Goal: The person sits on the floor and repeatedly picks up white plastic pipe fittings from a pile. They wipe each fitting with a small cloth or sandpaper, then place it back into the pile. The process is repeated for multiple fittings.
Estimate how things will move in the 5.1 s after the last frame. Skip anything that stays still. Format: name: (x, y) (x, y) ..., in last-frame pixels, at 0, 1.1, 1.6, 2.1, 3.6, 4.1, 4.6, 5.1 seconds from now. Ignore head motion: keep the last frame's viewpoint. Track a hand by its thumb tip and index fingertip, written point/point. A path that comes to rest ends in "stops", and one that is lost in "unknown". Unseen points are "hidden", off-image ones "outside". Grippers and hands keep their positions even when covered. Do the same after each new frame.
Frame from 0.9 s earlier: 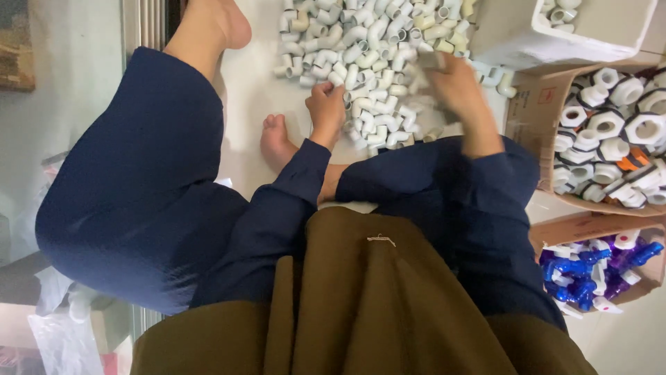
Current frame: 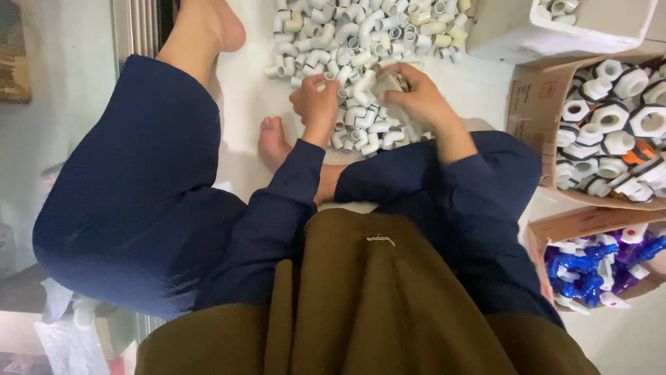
grey-beige wiping cloth: (390, 81) (379, 71) (395, 75) (397, 85) (414, 101) (416, 84) (483, 81) (438, 110)
cream-white plastic elbow fitting: (326, 79) (359, 69) (376, 73) (383, 73) (399, 86) (388, 84) (468, 93) hidden
left hand: (332, 81)/(327, 79) (353, 65)/(361, 78) (375, 62)/(375, 55) (381, 70)/(376, 60) (386, 87)/(390, 87) (376, 78)/(382, 86) (359, 62)/(372, 68) (330, 49)/(339, 52)
right hand: (382, 97)/(384, 71) (373, 79)/(367, 75) (379, 85)/(388, 59) (380, 87)/(382, 79) (394, 93)/(396, 69) (390, 90)/(399, 76) (467, 65)/(478, 65) (434, 133)/(438, 111)

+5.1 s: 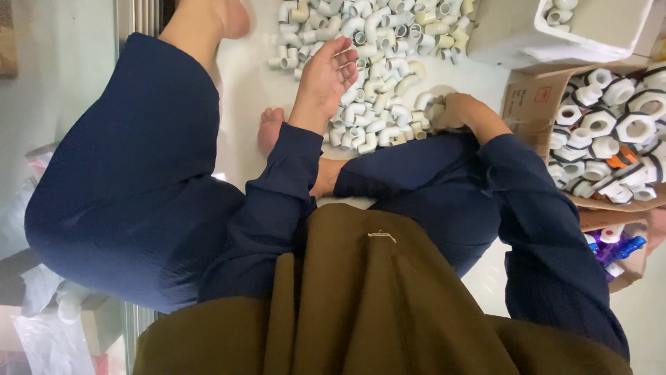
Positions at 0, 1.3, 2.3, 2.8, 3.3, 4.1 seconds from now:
grey-beige wiping cloth: (438, 107) (402, 124) (420, 78) (384, 62) (403, 61) (421, 68)
white plastic elbow fitting: hidden hidden (392, 75) (359, 65) (383, 53) (398, 56)
left hand: (341, 40)/(349, 43) (338, 47)/(344, 49) (388, 73)/(387, 84) (348, 51)/(357, 59) (383, 50)/(388, 56) (396, 58)/(393, 49)
right hand: (434, 130)/(438, 109) (379, 122)/(390, 102) (430, 58)/(413, 49) (375, 65)/(373, 64) (416, 75)/(407, 43) (395, 76)/(417, 59)

